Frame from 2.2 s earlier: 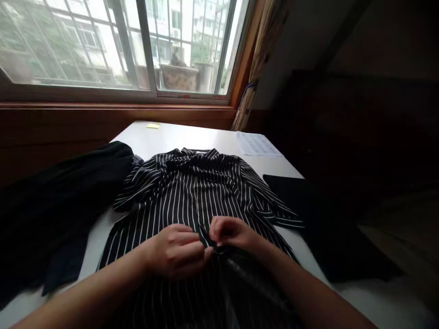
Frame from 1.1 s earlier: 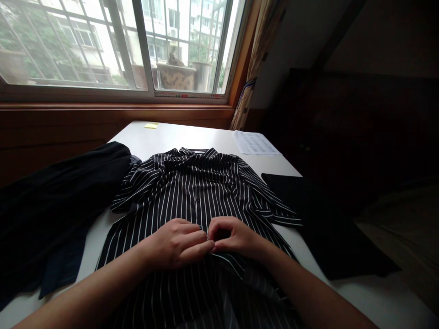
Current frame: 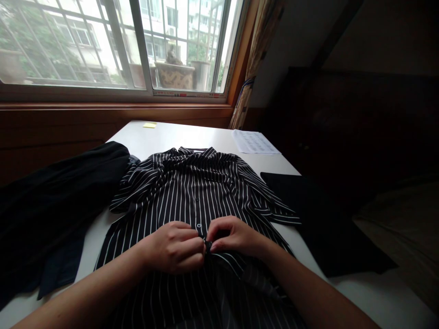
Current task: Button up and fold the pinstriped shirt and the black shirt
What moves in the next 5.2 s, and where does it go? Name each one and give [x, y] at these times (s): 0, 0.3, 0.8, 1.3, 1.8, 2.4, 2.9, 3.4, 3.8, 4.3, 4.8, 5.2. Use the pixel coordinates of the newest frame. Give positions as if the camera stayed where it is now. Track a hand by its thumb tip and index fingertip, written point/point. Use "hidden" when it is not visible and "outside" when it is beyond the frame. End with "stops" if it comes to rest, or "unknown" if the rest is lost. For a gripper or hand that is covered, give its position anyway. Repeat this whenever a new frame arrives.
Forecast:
left hand: [203, 250]/[193, 257] [202, 249]/[195, 254] [202, 248]/[204, 247] [203, 248]/[204, 245] [204, 246]/[202, 245] [203, 246]/[201, 246] [202, 244]/[199, 247] [202, 247]/[197, 249] [202, 249]/[197, 250] [201, 252]/[197, 252] [202, 237]/[206, 234] [198, 227]/[206, 219]
right hand: [210, 254]/[207, 245] [210, 252]/[208, 244] [210, 253]/[209, 245] [208, 254]/[211, 246] [209, 251]/[211, 242] [214, 245]/[213, 241] [214, 244]/[210, 243] [213, 243]/[211, 242] [213, 243]/[211, 242] [215, 243]/[214, 243] [218, 240]/[223, 247] [213, 232]/[220, 238]

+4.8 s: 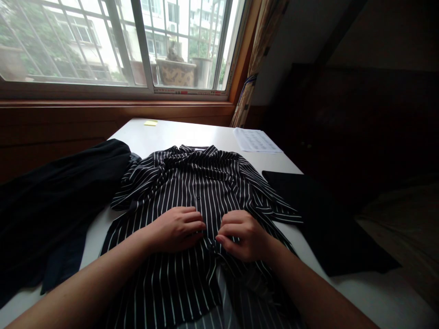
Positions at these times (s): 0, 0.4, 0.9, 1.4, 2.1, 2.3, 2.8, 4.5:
black pinstriped shirt: [204, 219] [206, 219] [200, 224] [203, 228] [215, 231] [216, 231] [220, 232] [216, 230]
left hand: [202, 235]/[206, 232] [199, 224]/[206, 217] [191, 210]/[191, 194] [197, 223]/[205, 214] [160, 186]/[171, 175] [140, 180]/[146, 168] [155, 183]/[155, 169] [177, 188]/[181, 183]
right hand: [219, 238]/[223, 245] [213, 230]/[220, 236] [215, 221]/[210, 211] [216, 220]/[213, 216] [260, 245]/[262, 248] [243, 228]/[251, 235] [173, 222]/[167, 207] [211, 178]/[207, 178]

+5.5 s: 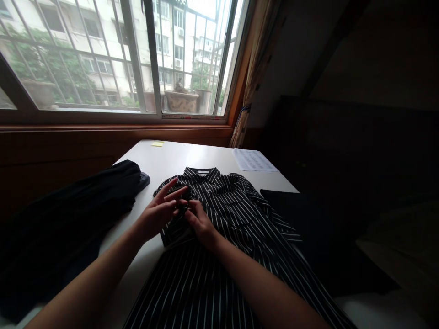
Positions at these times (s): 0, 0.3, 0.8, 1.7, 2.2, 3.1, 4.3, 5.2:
left hand: [176, 203]/[177, 180] [180, 208]/[180, 188] [180, 210]/[177, 201] [183, 218]/[182, 202] [182, 203]/[180, 199] [183, 216]/[191, 214] [183, 214]/[187, 216] [185, 215]/[188, 216]
right hand: [188, 212]/[185, 205] [188, 209]/[192, 201] [206, 202]/[205, 200] [206, 201]/[205, 198] [199, 202]/[199, 197] [199, 202]/[197, 202] [192, 207]/[192, 208] [193, 207]/[192, 208]

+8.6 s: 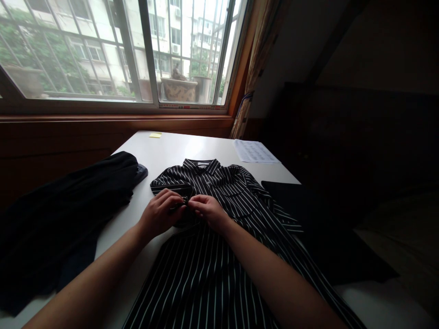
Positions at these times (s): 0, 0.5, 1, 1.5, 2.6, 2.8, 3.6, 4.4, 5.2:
left hand: [184, 207]/[185, 204] [184, 202]/[184, 203] [183, 202]/[184, 203] [186, 203]/[186, 203] [183, 202]/[186, 203] [183, 203]/[185, 204] [184, 203]/[184, 204] [179, 205]/[187, 194] [173, 193]/[173, 187]
right hand: [189, 203]/[189, 204] [188, 203]/[188, 204] [188, 203]/[188, 204] [190, 199]/[190, 201] [188, 203]/[188, 203] [188, 203]/[188, 204] [190, 203]/[188, 203] [191, 200]/[191, 200] [192, 203]/[192, 190]

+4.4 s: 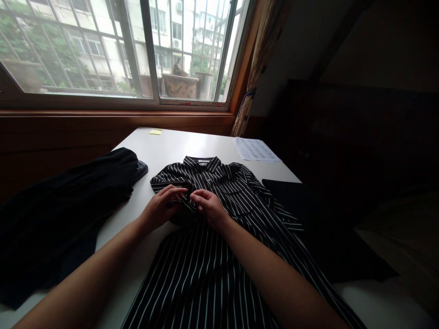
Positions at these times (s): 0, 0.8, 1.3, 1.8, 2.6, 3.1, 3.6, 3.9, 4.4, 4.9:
black pinstriped shirt: [217, 240] [216, 242] [216, 242] [215, 243] [214, 244] [210, 241] [208, 240] [206, 239] [205, 239] [202, 238]
left hand: [179, 202]/[188, 191] [174, 190]/[174, 184] [126, 164]/[120, 162] [70, 165]/[54, 160] [170, 193]/[177, 194] [187, 212]/[196, 209] [171, 213]/[171, 220] [156, 207]/[156, 212] [160, 201]/[160, 202] [160, 200]/[160, 202]
right hand: [192, 197]/[191, 197] [192, 200]/[193, 188] [193, 199]/[189, 193] [185, 209]/[181, 205] [183, 205]/[179, 205] [219, 174]/[220, 177] [262, 165]/[265, 164] [271, 207]/[275, 201] [294, 171]/[294, 168] [224, 220]/[217, 217]

